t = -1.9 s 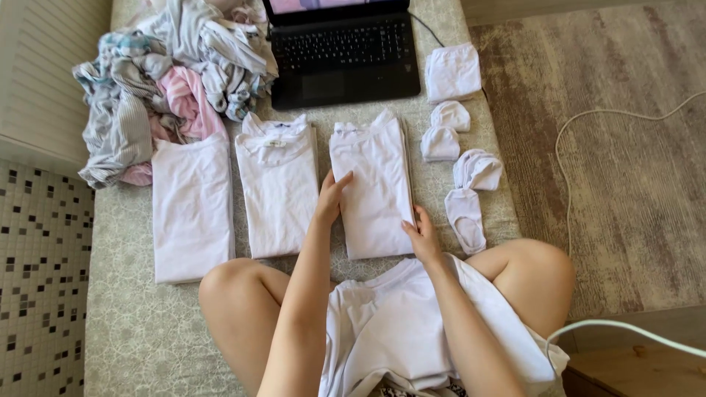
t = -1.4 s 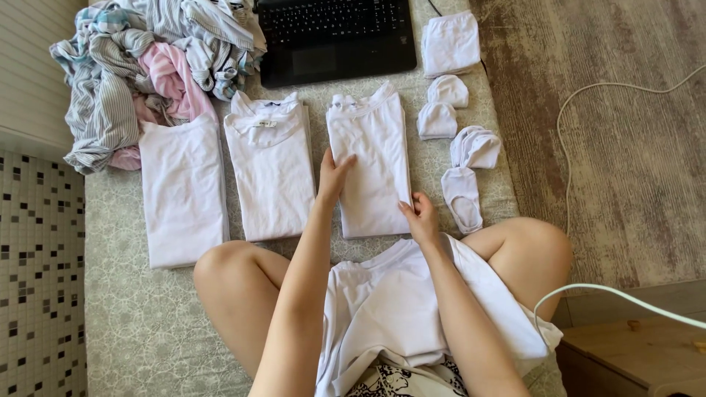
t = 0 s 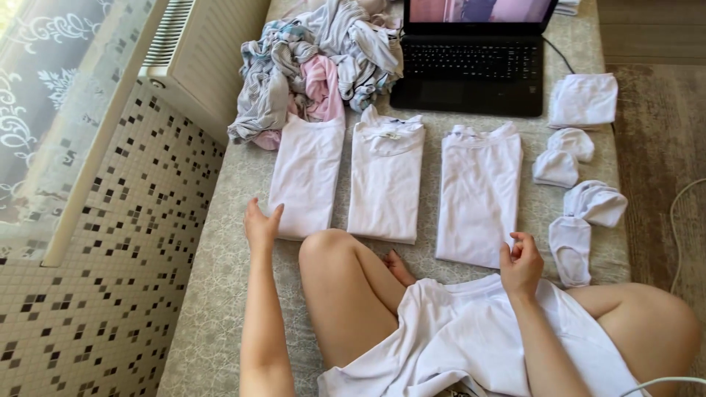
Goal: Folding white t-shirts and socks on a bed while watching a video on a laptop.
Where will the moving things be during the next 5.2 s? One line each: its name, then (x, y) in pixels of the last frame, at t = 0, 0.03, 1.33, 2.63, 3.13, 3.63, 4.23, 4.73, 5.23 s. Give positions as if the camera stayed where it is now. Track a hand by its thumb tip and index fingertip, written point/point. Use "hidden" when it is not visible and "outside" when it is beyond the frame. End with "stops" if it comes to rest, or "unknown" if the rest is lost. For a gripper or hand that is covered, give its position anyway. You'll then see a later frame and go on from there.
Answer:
folded white top: (307, 176) (307, 176) (310, 175) (432, 243) (490, 171) (474, 175) (473, 180) (476, 204) (469, 204)
left hand: (281, 206)/(257, 197) (278, 207)/(252, 200) (285, 184)/(284, 185) (390, 248)/(382, 209) (458, 213)/(455, 185) (453, 209)/(446, 191) (455, 209)/(450, 189) (463, 194)/(452, 171) (420, 183)/(401, 147)
right hand: (504, 244)/(513, 238) (504, 245)/(512, 237) (491, 247)/(497, 241) (481, 242)/(452, 215) (518, 204)/(513, 187) (498, 211)/(502, 198) (497, 218)/(504, 205) (500, 198)/(512, 171) (464, 214)/(489, 184)

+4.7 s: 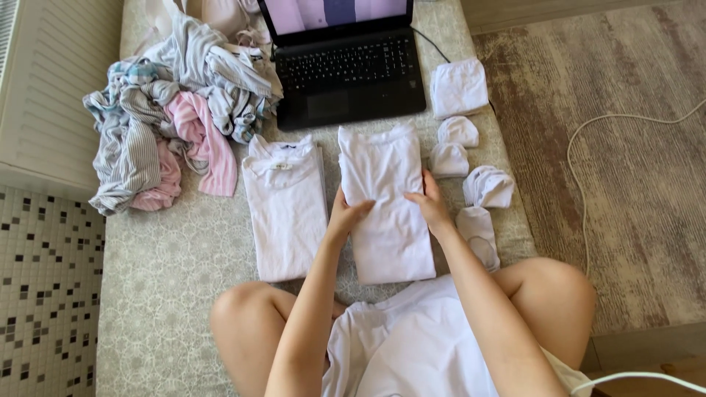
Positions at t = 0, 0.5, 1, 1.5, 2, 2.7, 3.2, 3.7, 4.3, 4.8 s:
folded white top: (386, 204) (375, 208) (375, 208) (375, 208) (375, 208) (375, 208) (375, 208) (375, 208) (378, 206) (349, 206)
folded off-white t-shirts with neck labels: (287, 210) (287, 210) (285, 216) (269, 209) (139, 297) outside (149, 333) stops
left hand: (371, 197)/(358, 175) (325, 196)/(297, 165) (271, 199)/(268, 206) (261, 181)/(261, 172) (104, 274)/(104, 259) outside (79, 391)/(10, 391) (345, 218)/(323, 208) (359, 178)/(345, 171) (323, 183)/(315, 177)
right hand: (405, 194)/(412, 165) (366, 223)/(384, 188) (310, 247)/(332, 242) (293, 245)/(313, 223) (166, 350)/(190, 303) outside (233, 340)/(227, 329) (409, 225)/(425, 224) (395, 242)/(407, 220) (370, 240)/(383, 211)

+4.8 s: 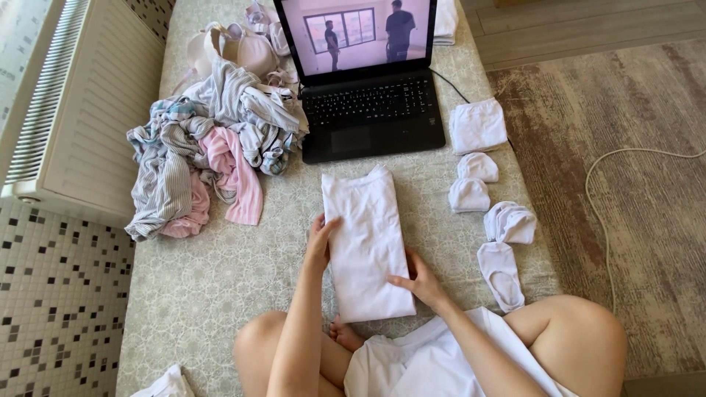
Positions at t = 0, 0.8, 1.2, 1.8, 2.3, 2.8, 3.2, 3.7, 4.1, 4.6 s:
folded white top: (367, 245) (361, 245) (362, 245) (360, 242) (377, 244) (378, 246) (379, 244) (379, 244) (376, 242) (380, 236)
left hand: (340, 219)/(331, 212) (379, 225)/(354, 194) (321, 228)/(308, 228) (335, 211)/(338, 211) (353, 212)/(354, 207) (357, 211)/(354, 204) (355, 211)/(351, 206) (392, 230)/(373, 195) (393, 233)/(368, 200) (418, 267)/(403, 233)
right hand: (388, 280)/(400, 248) (391, 270)/(398, 251) (395, 274)/(398, 257) (394, 280)/(401, 258) (415, 286)/(421, 261) (414, 285)/(419, 267) (416, 283)/(418, 267) (417, 269)/(416, 268) (419, 263)/(415, 269) (431, 251)/(411, 263)

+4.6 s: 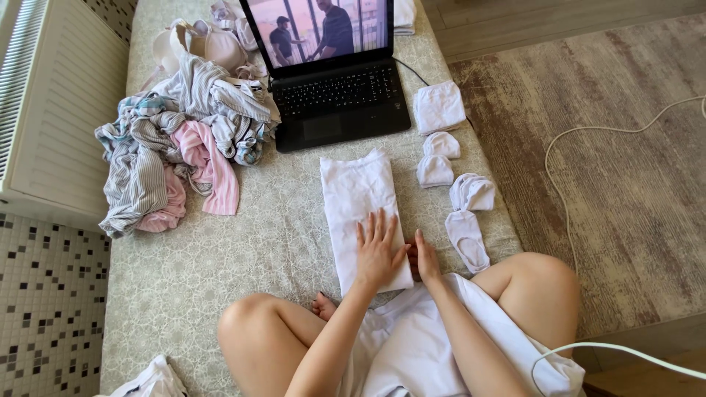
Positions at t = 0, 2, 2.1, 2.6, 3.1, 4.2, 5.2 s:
right hand: (419, 232)/(402, 246) (417, 222)/(407, 240) (417, 222)/(407, 241) (418, 233)/(424, 233) (452, 288)/(469, 259) (456, 283)/(461, 266) (454, 283)/(460, 267)

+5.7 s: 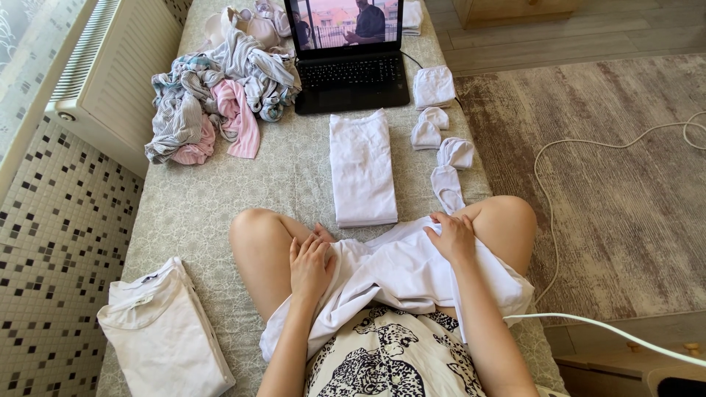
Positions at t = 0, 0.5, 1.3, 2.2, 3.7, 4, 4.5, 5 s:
right hand: (425, 228)/(432, 217) (425, 227)/(432, 216) (430, 231)/(433, 216) (431, 231)/(432, 216) (432, 230)/(433, 216) (440, 230)/(442, 214) (454, 227)/(451, 218) (463, 231)/(461, 225)

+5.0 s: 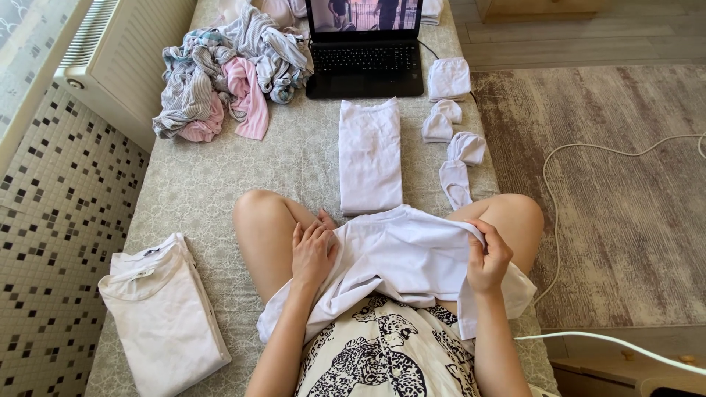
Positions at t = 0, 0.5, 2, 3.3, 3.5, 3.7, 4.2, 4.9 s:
white t-shirt with black print: (399, 256) (398, 259) (404, 269) (406, 271) (406, 271) (408, 271) (410, 278) (410, 286)
left hand: (336, 244)/(331, 234) (333, 246)/(332, 235) (371, 268)/(363, 262) (393, 303)/(395, 295) (394, 301)/(396, 294) (392, 294)/(393, 281) (370, 265)/(369, 251) (365, 253)/(371, 228)
right hand: (472, 229)/(470, 222) (485, 244)/(483, 236) (484, 252)/(478, 238) (409, 306)/(413, 300) (411, 306)/(410, 292) (419, 304)/(413, 290) (439, 327)/(439, 316) (468, 371)/(466, 361)

